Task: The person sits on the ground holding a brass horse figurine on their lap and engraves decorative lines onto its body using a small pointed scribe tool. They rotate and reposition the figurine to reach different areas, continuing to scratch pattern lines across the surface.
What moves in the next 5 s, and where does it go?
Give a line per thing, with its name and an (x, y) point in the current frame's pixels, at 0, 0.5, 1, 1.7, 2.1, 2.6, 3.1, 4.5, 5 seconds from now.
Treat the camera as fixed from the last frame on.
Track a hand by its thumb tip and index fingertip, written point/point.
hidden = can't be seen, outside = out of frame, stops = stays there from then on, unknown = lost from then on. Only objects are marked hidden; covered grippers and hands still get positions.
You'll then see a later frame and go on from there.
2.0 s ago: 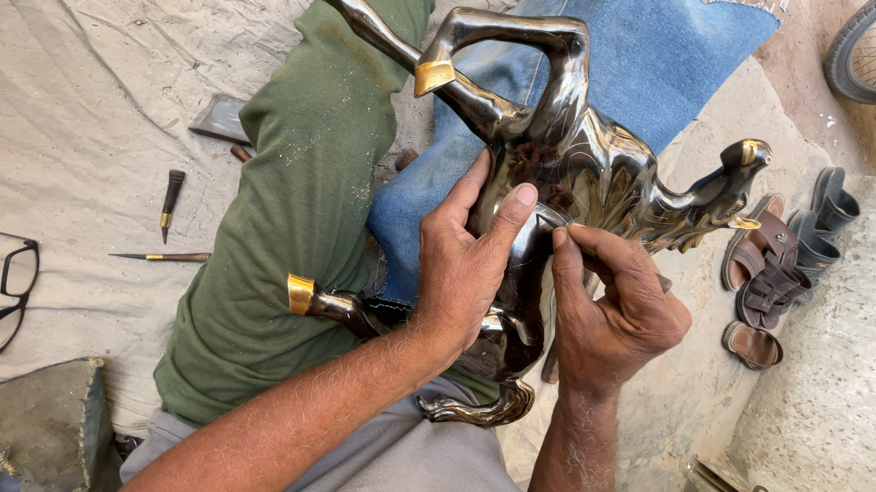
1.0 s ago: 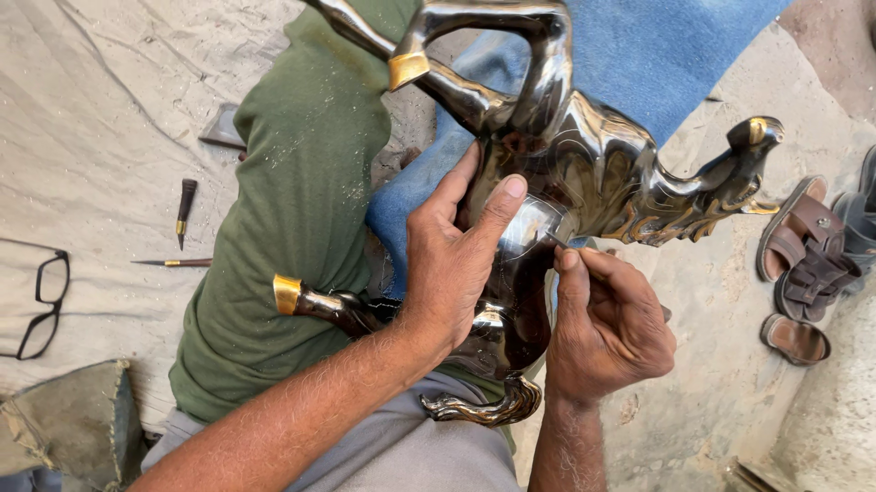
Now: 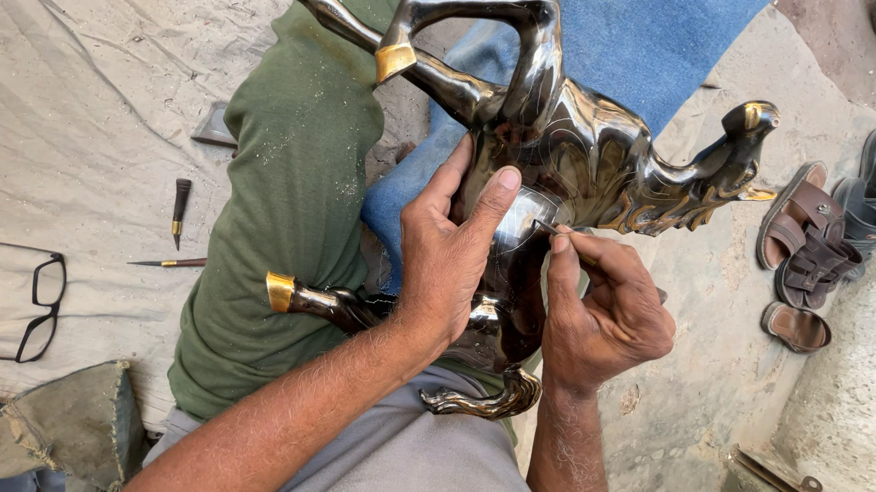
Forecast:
dark brass horse figurine: (527, 187) (528, 184) (522, 184) (514, 191) (510, 195) (512, 192) stops
pointed scribe tool: (600, 260) (585, 277) (625, 261) (603, 263) (596, 266) (596, 263) (594, 260) (595, 274) (598, 257)
right hand: (565, 236)/(581, 232) (549, 254)/(564, 248) (603, 253)/(625, 251) (563, 252)/(589, 245) (560, 247)/(580, 244) (557, 243)/(577, 240) (554, 244)/(575, 240) (558, 259)/(575, 260) (559, 240)/(581, 236)

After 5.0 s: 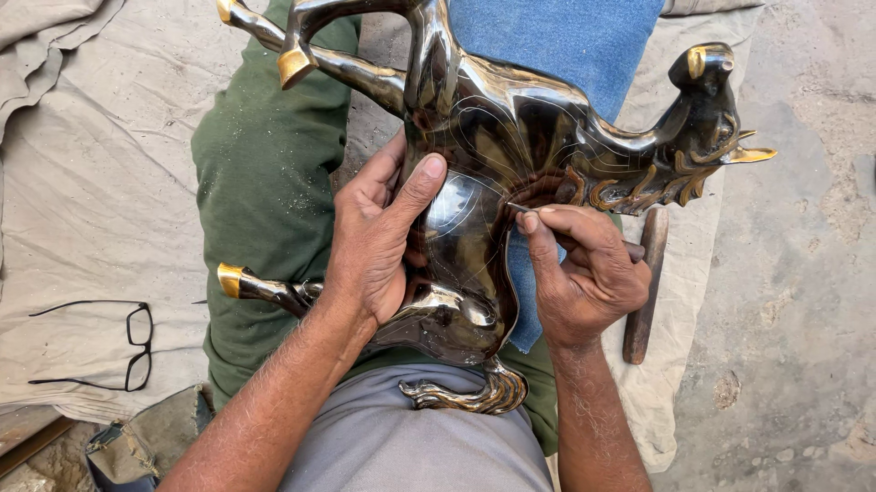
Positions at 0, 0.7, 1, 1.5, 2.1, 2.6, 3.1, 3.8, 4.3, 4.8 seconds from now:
pointed scribe tool: (575, 228) (576, 229) (574, 238) (568, 246) (574, 198) (571, 199) (576, 208) (580, 214) (582, 218) (572, 285)
right hand: (531, 218)/(549, 210) (531, 219)/(546, 218) (530, 227)/(542, 227) (524, 241)/(538, 242) (525, 193)/(539, 188) (524, 196)/(537, 189) (530, 207)/(542, 200) (535, 220)/(542, 213) (541, 226)/(551, 222) (546, 280)/(567, 269)

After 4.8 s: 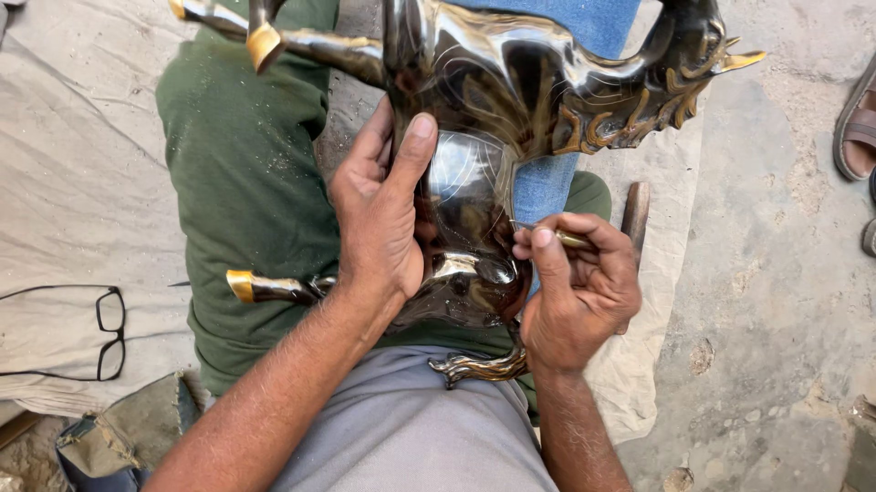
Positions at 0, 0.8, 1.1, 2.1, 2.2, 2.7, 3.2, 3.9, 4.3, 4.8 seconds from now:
dark brass horse figurine: (472, 141) (467, 147) (467, 148) (469, 146) (469, 145) (471, 143) (472, 141) (476, 122) stops
pointed scribe tool: (571, 239) (564, 249) (562, 248) (562, 250) (562, 251) (561, 255) (555, 261) (541, 211) (531, 199) (528, 200)
left hand: (424, 124)/(423, 84) (419, 140)/(404, 96) (420, 141)/(403, 95) (420, 139)/(406, 94) (420, 139)/(406, 95) (424, 137)/(410, 92) (425, 134)/(410, 91) (435, 122)/(424, 81) (442, 124)/(427, 82) (442, 127)/(418, 85)
right hand: (545, 236)/(566, 224) (536, 235)/(545, 227) (533, 235)/(544, 223) (533, 238)/(543, 228) (533, 241)/(544, 232) (530, 246)/(541, 239) (520, 249)/(529, 247) (497, 213)/(504, 204) (490, 200)/(489, 189) (485, 206)/(486, 192)

